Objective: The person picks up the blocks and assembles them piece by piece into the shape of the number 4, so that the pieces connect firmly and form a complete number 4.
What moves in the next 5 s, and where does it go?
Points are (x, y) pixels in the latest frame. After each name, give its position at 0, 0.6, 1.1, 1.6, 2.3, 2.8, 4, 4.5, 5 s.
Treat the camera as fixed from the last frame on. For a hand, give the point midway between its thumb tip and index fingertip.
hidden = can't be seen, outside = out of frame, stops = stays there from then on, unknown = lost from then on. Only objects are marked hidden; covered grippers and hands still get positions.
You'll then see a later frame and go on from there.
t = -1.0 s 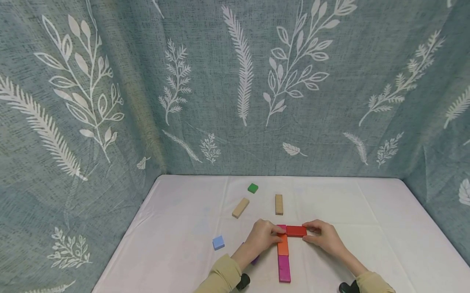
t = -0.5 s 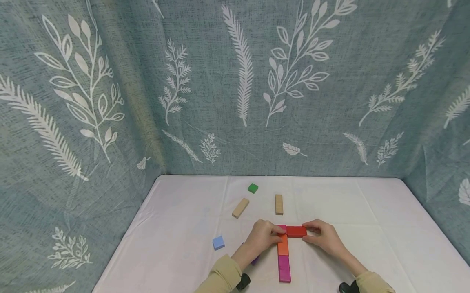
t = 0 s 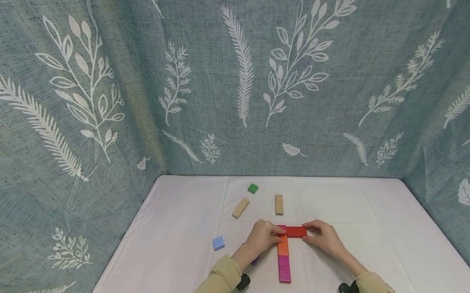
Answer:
right hand: (290, 228) (290, 228) (293, 221) (292, 209) (289, 196) (286, 188) (275, 189) (272, 197) (270, 202)

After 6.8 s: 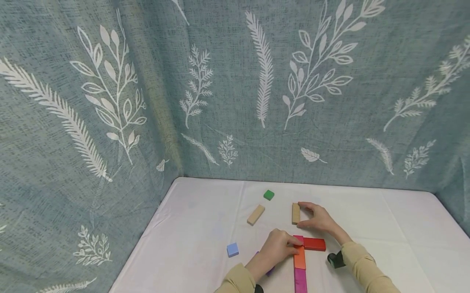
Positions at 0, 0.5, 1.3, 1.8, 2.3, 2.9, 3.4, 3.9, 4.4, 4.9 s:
plain wooden block: (296, 213) (296, 214) (302, 202) (301, 194) (302, 192) (299, 201) (297, 210) (297, 215) (297, 219) (298, 221)
right hand: (286, 212) (286, 211) (292, 200) (292, 193) (293, 190) (290, 200) (289, 208) (288, 214) (288, 217) (287, 218)

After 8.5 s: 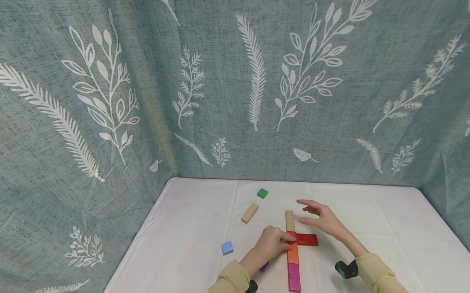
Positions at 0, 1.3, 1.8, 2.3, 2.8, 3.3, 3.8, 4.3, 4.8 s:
left hand: (283, 240) (284, 238) (284, 239) (284, 239) (284, 239) (284, 239) (283, 237) (273, 229) (263, 233)
right hand: (287, 208) (285, 222) (284, 227) stops

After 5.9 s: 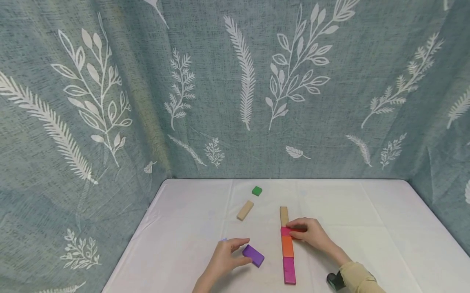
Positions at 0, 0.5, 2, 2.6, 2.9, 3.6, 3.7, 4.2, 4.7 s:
purple block: (253, 256) (253, 255) (257, 255) (257, 245) (259, 240) (266, 222) (266, 221) (267, 223) (269, 226)
left hand: (242, 246) (242, 248) (243, 250) (242, 239) (243, 235) (248, 219) (249, 218) (250, 218) (253, 221)

